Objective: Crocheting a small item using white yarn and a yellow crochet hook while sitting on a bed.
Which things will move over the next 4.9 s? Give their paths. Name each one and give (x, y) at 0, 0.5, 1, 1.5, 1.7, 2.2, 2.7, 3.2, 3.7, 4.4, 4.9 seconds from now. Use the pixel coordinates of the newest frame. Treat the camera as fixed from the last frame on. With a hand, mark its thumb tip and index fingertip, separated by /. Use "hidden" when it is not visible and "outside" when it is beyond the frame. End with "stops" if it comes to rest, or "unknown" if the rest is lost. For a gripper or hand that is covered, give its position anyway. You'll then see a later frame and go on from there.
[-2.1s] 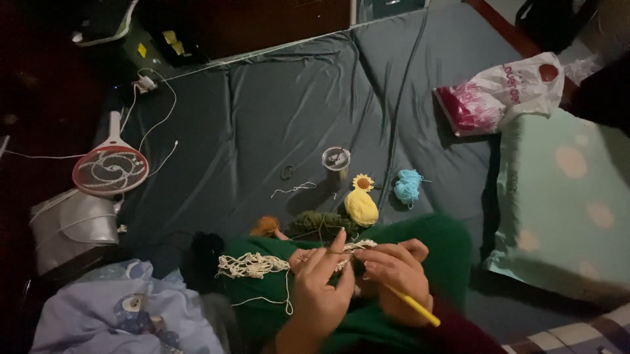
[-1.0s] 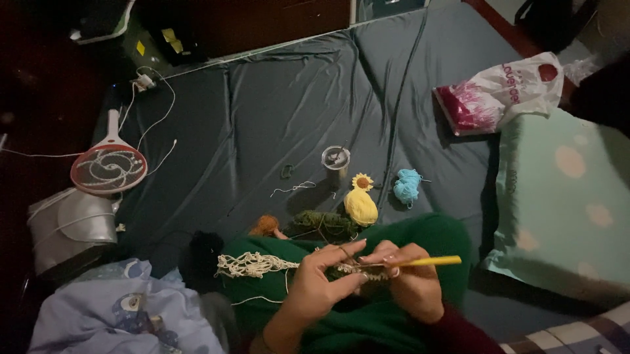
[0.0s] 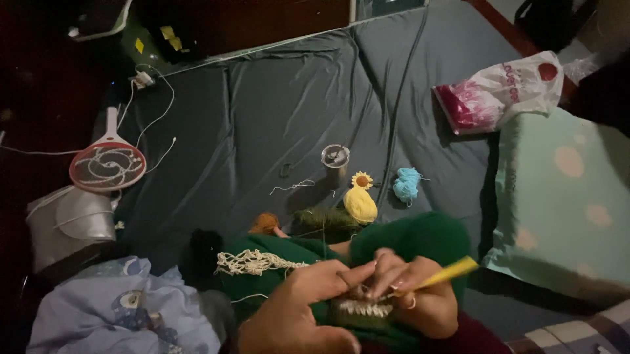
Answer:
yellow crochet hook: (433, 279) (421, 321) (418, 270) (415, 268) (413, 262) (417, 265) (421, 267) (404, 267) (410, 259) (398, 245) (405, 251)
green and white crocheted ring: (362, 310) (362, 280) (356, 282) (353, 293) (353, 293) (355, 284) (352, 296) (356, 267) (361, 268) (364, 268) (359, 274)
left hand: (361, 325)/(374, 280) (373, 284)/(373, 275) (350, 279)/(348, 249) (341, 284)/(349, 271) (343, 283)/(355, 268) (365, 284)/(365, 245) (358, 289)/(371, 252) (370, 268)/(359, 227) (358, 272)/(356, 227) (356, 268)/(362, 253) (345, 273)/(353, 256)
right hand: (401, 297)/(394, 292) (394, 296)/(379, 288) (396, 274)/(388, 269) (392, 277)/(388, 273) (392, 270)/(389, 267) (392, 271)/(389, 265) (396, 275)/(391, 273) (377, 264)/(371, 259) (381, 259)/(377, 255) (385, 248)/(380, 246) (382, 261)/(377, 258)

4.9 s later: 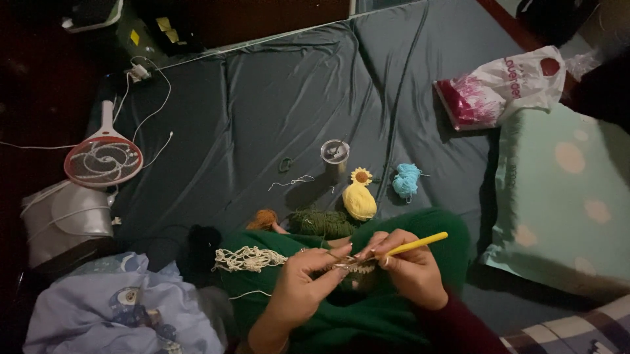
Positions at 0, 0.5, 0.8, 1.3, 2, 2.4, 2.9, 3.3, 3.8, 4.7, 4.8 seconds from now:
yellow crochet hook: (406, 247) (416, 261) (409, 283) (423, 284) (405, 250) (417, 300) (420, 257) (414, 286) (412, 308) (415, 265) (415, 262)
green and white crocheted ring: (358, 270) (359, 272) (357, 258) (356, 271) (359, 270) (358, 280) (361, 278) (351, 273) (355, 271) (350, 288) (352, 287)
left hand: (344, 269)/(352, 252) (343, 272)/(352, 254) (344, 265)/(352, 251) (355, 271)/(362, 240) (363, 280)/(364, 242) (375, 287)/(374, 282) (341, 287)/(349, 259) (367, 281)/(359, 230) (365, 269)/(357, 245) (342, 272)/(349, 238) (345, 273)/(351, 238)
right hand: (382, 257)/(377, 254) (385, 264)/(378, 268) (372, 267)/(368, 264) (393, 271)/(389, 262) (388, 255)/(385, 255) (412, 308)/(370, 280) (392, 267)/(386, 263) (383, 277)/(367, 274) (383, 282)/(372, 274) (393, 272)/(386, 270) (393, 269)/(387, 266)

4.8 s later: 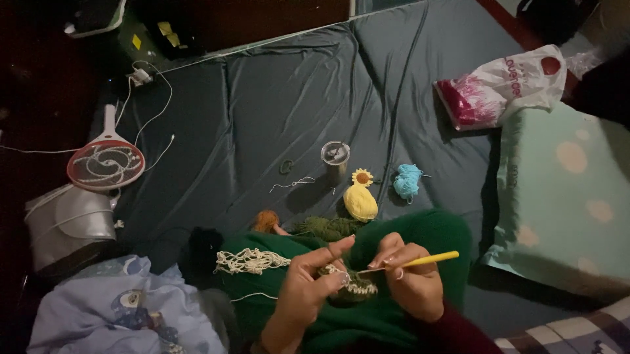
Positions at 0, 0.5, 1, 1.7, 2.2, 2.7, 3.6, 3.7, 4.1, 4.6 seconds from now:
yellow crochet hook: (415, 262) (420, 265) (415, 256) (392, 230) (384, 218) (373, 224) (367, 217) (366, 216) (384, 226) (393, 279)
green and white crocheted ring: (352, 287) (348, 277) (352, 290) (363, 262) (356, 252) (345, 249) (341, 244) (338, 242) (344, 246) (346, 251)
left hand: (345, 273)/(351, 239) (362, 276)/(354, 234) (354, 284)/(359, 270) (351, 247)/(343, 263) (345, 245)/(343, 260) (330, 240)/(334, 248) (323, 240)/(326, 249) (322, 237)/(323, 249) (343, 244)/(344, 233) (348, 258)/(352, 226)
right hand: (393, 269)/(388, 266) (394, 270)/(389, 262) (393, 264)/(388, 262) (374, 243)/(364, 235) (368, 240)/(369, 244) (353, 250)/(352, 254) (351, 239)/(355, 241) (351, 235)/(350, 233) (360, 237)/(358, 228) (360, 266)/(368, 263)

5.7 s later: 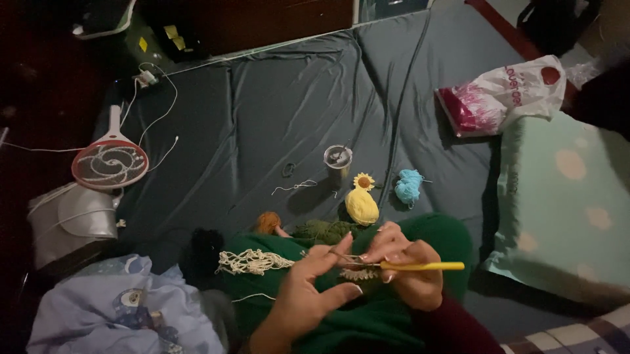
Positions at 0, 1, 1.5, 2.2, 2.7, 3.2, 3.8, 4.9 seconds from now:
yellow crochet hook: (413, 266) (420, 277) (401, 298) (421, 276) (410, 252) (420, 282) (416, 288) (417, 268)
green and white crocheted ring: (360, 275) (353, 276) (349, 251) (352, 268) (357, 276) (360, 275) (353, 283) (356, 279)
left hand: (359, 284)/(351, 237) (345, 276)/(351, 249) (343, 262)/(345, 237) (347, 273)/(355, 246) (357, 279)/(361, 246) (364, 282)/(369, 248) (356, 286)/(357, 241) (350, 274)/(353, 248)
right hand: (387, 274)/(387, 264) (380, 277)/(383, 275) (362, 274)/(363, 266) (377, 277)/(387, 267) (390, 258)/(391, 258) (378, 272)/(373, 262) (375, 301)/(399, 268) (393, 271)/(392, 264)

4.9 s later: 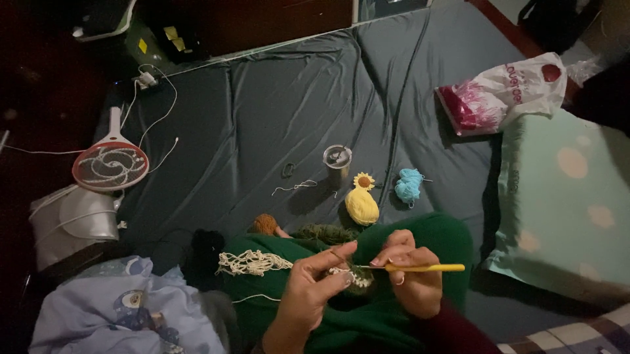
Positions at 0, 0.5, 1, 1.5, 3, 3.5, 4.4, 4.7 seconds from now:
yellow crochet hook: (417, 267) (416, 264) (414, 269) (415, 267) (416, 259) (419, 264) (405, 251) (401, 247)
left hand: (350, 274)/(354, 248) (353, 276)/(359, 246) (357, 279)/(352, 270) (352, 281)/(357, 258) (356, 283)/(366, 251) (362, 285)/(370, 253) (368, 267)/(368, 262) (354, 255)/(362, 262)
right hand: (393, 271)/(392, 264) (395, 268)/(392, 261) (393, 273)/(391, 265) (393, 274)/(392, 267) (394, 262)/(393, 262) (394, 270)/(394, 264) (385, 251)/(388, 251) (384, 249)/(382, 251)

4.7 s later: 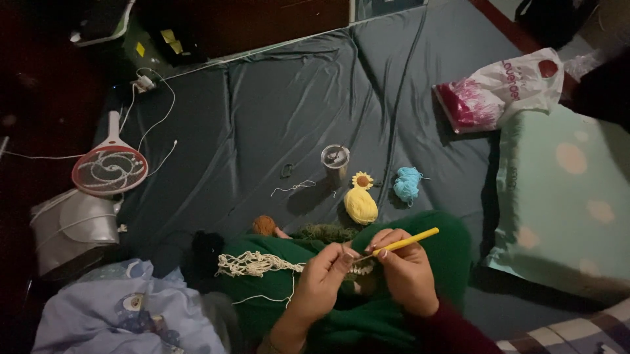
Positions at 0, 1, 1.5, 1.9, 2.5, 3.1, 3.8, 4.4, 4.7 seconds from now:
yellow crochet hook: (398, 245) (376, 218) (382, 226) (390, 256) (396, 289) (419, 279) (439, 250) (527, 194) (548, 185)
green and white crocheted ring: (360, 267) (347, 247) (347, 246) (342, 261) (343, 267) (357, 275) (367, 209) (454, 172) (471, 172)
tangle of white yarn: (251, 264) (251, 264) (251, 264) (251, 264) (251, 264) (251, 264) (233, 265) (262, 257) (256, 262)
olive green yarn skein: (327, 233) (327, 233) (327, 233) (327, 233) (327, 233) (327, 233) (323, 255) (344, 250) (339, 252)
left hand: (351, 254)/(360, 261) (334, 244)/(337, 255) (341, 244)/(340, 253) (346, 261)/(349, 239) (351, 271)/(354, 237) (336, 262)/(344, 230) (299, 225)/(317, 208) (326, 248)/(326, 228) (307, 232)/(314, 231)
right hand: (381, 247)/(379, 249) (360, 243)/(361, 244) (360, 238)/(357, 222) (361, 262)/(364, 255) (361, 275)/(365, 268) (387, 282)/(393, 267) (417, 237)/(415, 223) (496, 177)/(523, 166) (549, 178)/(544, 165)

